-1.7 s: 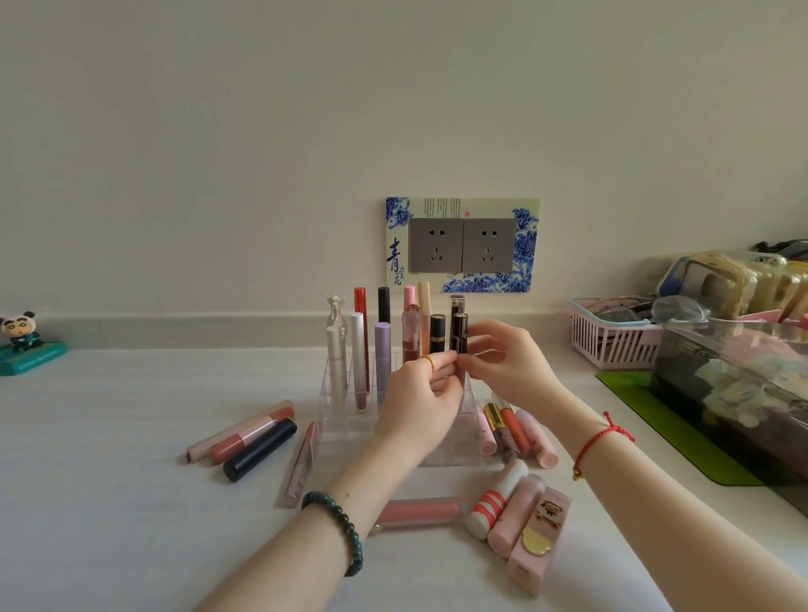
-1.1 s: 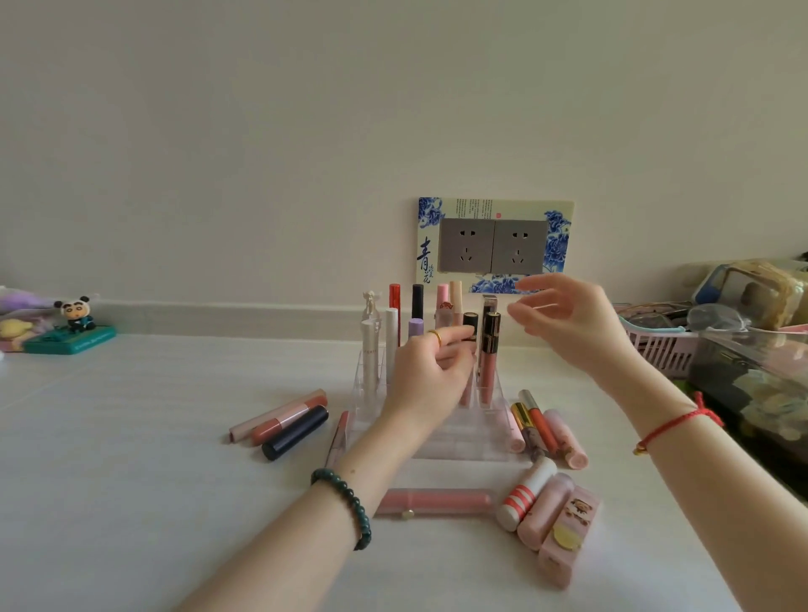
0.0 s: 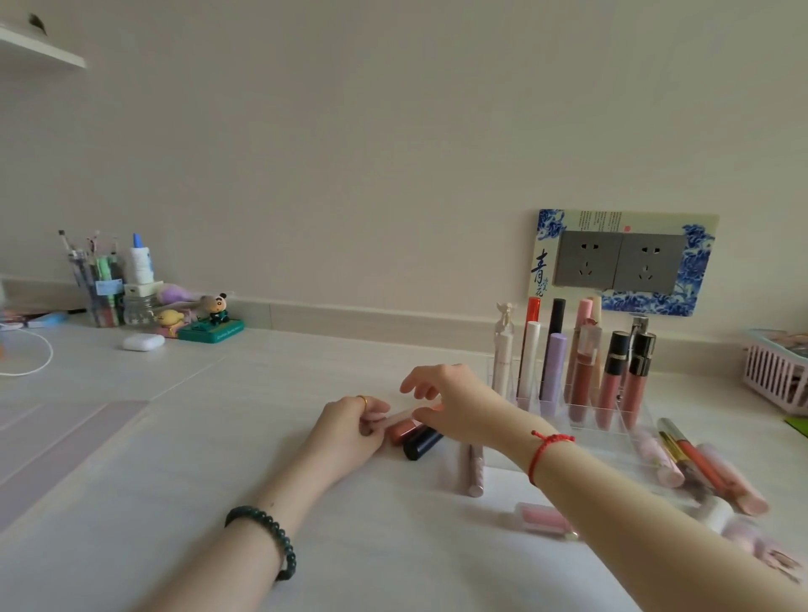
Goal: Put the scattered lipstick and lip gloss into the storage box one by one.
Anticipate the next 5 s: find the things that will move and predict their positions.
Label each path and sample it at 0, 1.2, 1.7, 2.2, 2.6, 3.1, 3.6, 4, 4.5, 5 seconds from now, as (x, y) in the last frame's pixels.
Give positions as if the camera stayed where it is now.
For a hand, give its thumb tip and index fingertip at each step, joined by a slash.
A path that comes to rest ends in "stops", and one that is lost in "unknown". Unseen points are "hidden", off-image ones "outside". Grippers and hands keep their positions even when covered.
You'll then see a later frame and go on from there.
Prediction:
slim pale peach lip gloss: (396, 418) (499, 336) (515, 364) (516, 384) (519, 384) (519, 392) stops
slim red lip gloss with silvery pink cap: (476, 467) (476, 467) (476, 467) (476, 467) (476, 467) (476, 467) (476, 467) (476, 467) (468, 468) (502, 399)
left hand: (377, 421)/(389, 403) (490, 306)/(485, 283) (509, 356)/(505, 343) (506, 379)/(502, 363) (504, 380)/(501, 366) (508, 362)/(499, 357) (398, 373)/(404, 362) (408, 417)/(414, 401) (423, 421)/(436, 408) (495, 399)/(514, 393)
right hand: (414, 407)/(398, 385) (487, 349)/(481, 333) (496, 367)/(495, 361) (496, 385)/(494, 377) (498, 386)/(494, 376) (508, 383)/(510, 361) (485, 370)/(476, 346) (481, 454)/(436, 440) (465, 465)/(445, 462) (508, 391)/(501, 371)

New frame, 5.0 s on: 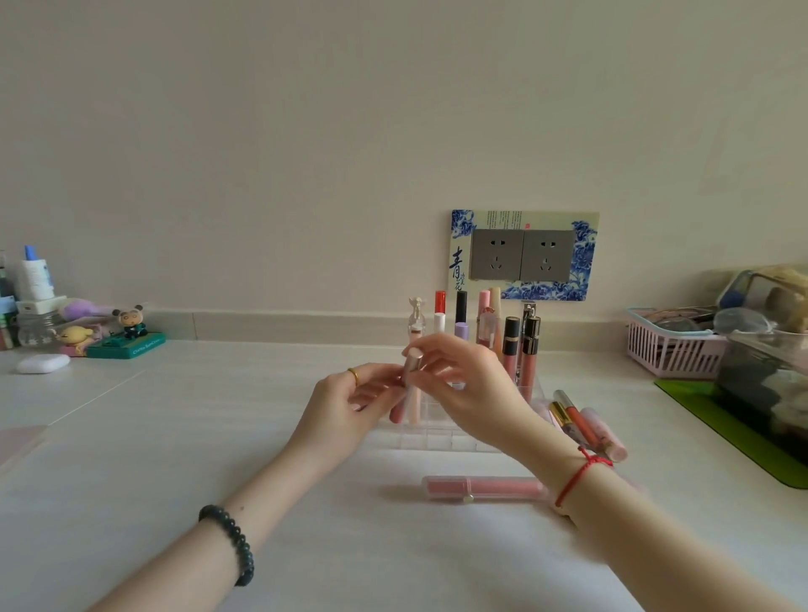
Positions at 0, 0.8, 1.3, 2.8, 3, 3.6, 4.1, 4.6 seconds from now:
slim red lip gloss with silvery pink cap: (405, 385) (443, 352) (439, 370) (440, 386) (447, 373) stops
frosted pink lip gloss with gold charm: (485, 488) (485, 488) (485, 488) (485, 488) (485, 488) (482, 486) (484, 457) (473, 341)
left hand: (401, 386)/(414, 378) (441, 344)/(441, 333) (429, 376)/(433, 350) (436, 380)/(438, 356) (452, 406)/(465, 387) (452, 494)/(468, 456) (463, 460)/(475, 424) (466, 343)/(467, 325)
right hand: (410, 376)/(402, 359) (443, 338)/(439, 309) (438, 362)/(436, 334) (458, 357)/(459, 334) (476, 387)/(468, 362) (488, 492)/(464, 458) (493, 459)/(468, 434) (467, 353)/(463, 336)

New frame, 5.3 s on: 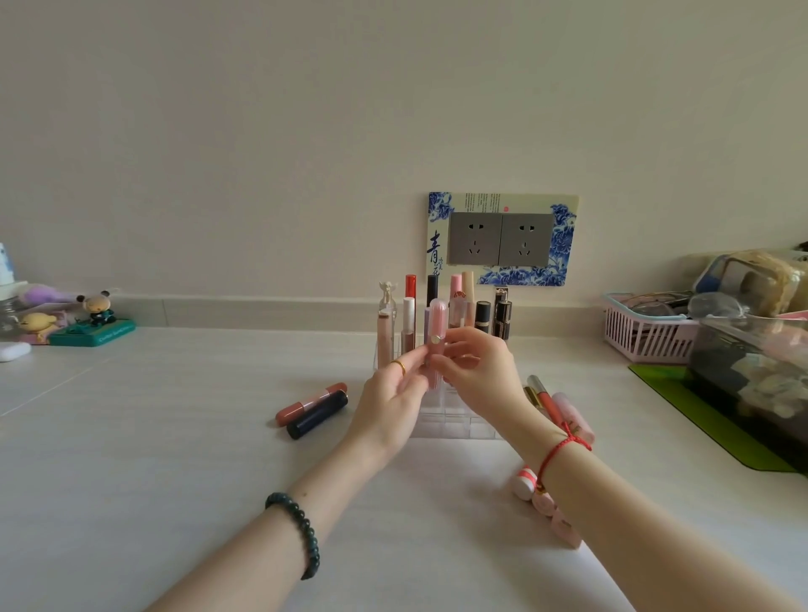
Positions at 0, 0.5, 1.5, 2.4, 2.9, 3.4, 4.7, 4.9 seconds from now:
frosted pink lip gloss with gold charm: (437, 343) (437, 356) (435, 360) (437, 364) (449, 349) stops
orange lip gloss with silver cap: (547, 403) (547, 403) (547, 403) (547, 403) (547, 403) hidden (492, 323) (480, 329)
left hand: (424, 365)/(435, 335) (426, 379)/(435, 346) (429, 383)/(434, 348) (430, 387)/(438, 352) (548, 399)/(563, 369) (571, 422)/(579, 409) (492, 354)/(490, 332) (483, 354)/(486, 331)
right hand: (429, 354)/(429, 336) (431, 364)/(429, 349) (431, 366)/(430, 349) (452, 364)/(453, 343) (556, 364)/(548, 353) (534, 376)/(527, 372) (491, 300)/(497, 270) (468, 335)/(469, 314)

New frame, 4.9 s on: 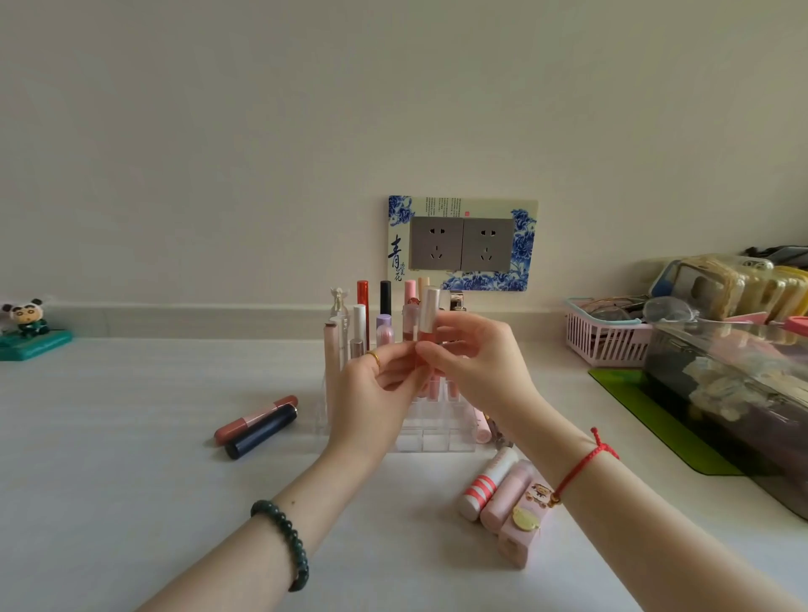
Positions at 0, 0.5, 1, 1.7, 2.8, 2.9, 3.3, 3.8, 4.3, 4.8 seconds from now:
orange lip gloss with silver cap: (425, 338) (421, 353) (409, 371) (407, 376) (403, 380) stops
white lipstick with red stripes: (487, 483) (487, 483) (487, 483) (487, 483) (481, 486) (480, 486) (483, 474) (466, 405) (431, 377) (442, 362)
left hand: (432, 363)/(434, 340) (413, 370)/(415, 338) (409, 387)/(404, 353) (406, 387)/(399, 355) (490, 518)/(499, 458) (492, 514)/(500, 462) (493, 505)/(502, 462) (463, 452)/(470, 390) (431, 417)/(430, 372) (437, 383)/(434, 344)
right hand: (416, 344)/(415, 322) (416, 358)/(410, 337) (406, 374)/(403, 359) (409, 369)/(412, 357) (503, 450)/(492, 443) (503, 452)/(489, 446) (502, 438)/(487, 433) (476, 399)/(489, 350) (427, 377)/(439, 332) (440, 356)/(442, 322)

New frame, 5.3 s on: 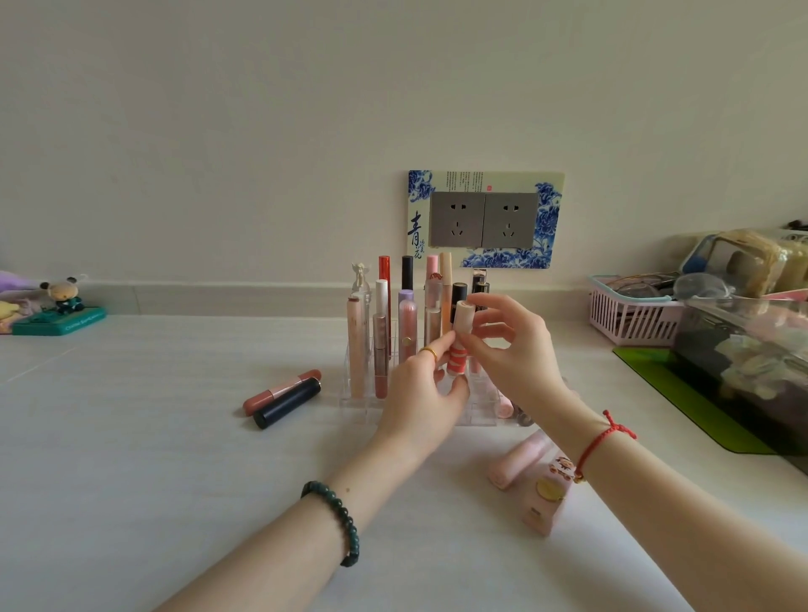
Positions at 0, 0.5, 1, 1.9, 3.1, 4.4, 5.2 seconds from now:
white lipstick with red stripes: (461, 339) (458, 364) (458, 362) (457, 354) stops
coral lipstick with pink band: (282, 391) (282, 391) (282, 391) (282, 391) (298, 328) (486, 335) (484, 355)
left hand: (464, 372)/(452, 323) (465, 381)/(455, 333) (463, 380)/(453, 331) (256, 383)/(256, 355) (284, 373)/(284, 345) (477, 364)/(486, 320) (491, 380)/(479, 338)
right hand: (458, 329)/(463, 297) (455, 341)/(457, 329) (456, 336)/(463, 316) (282, 357)/(282, 330) (306, 312)/(308, 268) (488, 325)/(486, 291) (482, 344)/(482, 315)

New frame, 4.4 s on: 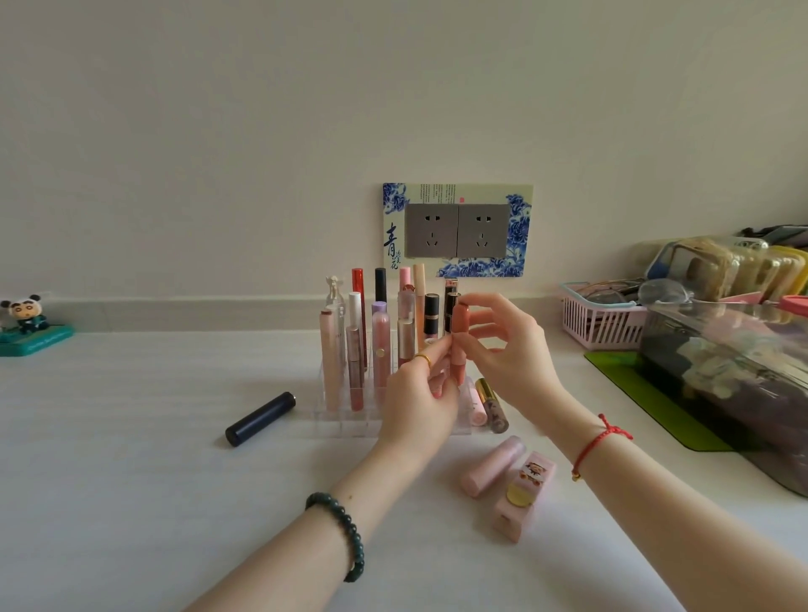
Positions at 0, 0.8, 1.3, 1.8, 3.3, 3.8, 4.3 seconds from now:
coral lipstick with pink band: (458, 344) (457, 364) stops
frosted pale pink lip tint: (546, 408) (546, 408) (546, 408) (546, 408) (529, 369) (413, 364) (319, 365)
left hand: (449, 373)/(458, 330) (464, 389)/(452, 347) (460, 388)/(453, 346) (483, 393)/(484, 349) (545, 388)/(528, 323) (424, 407)/(411, 336) (323, 365)/(315, 344)
right hand: (459, 335)/(457, 301) (455, 353)/(454, 325) (453, 355)/(458, 315) (508, 332)/(514, 303) (528, 343)/(521, 317) (411, 355)/(417, 305) (316, 346)/(321, 313)

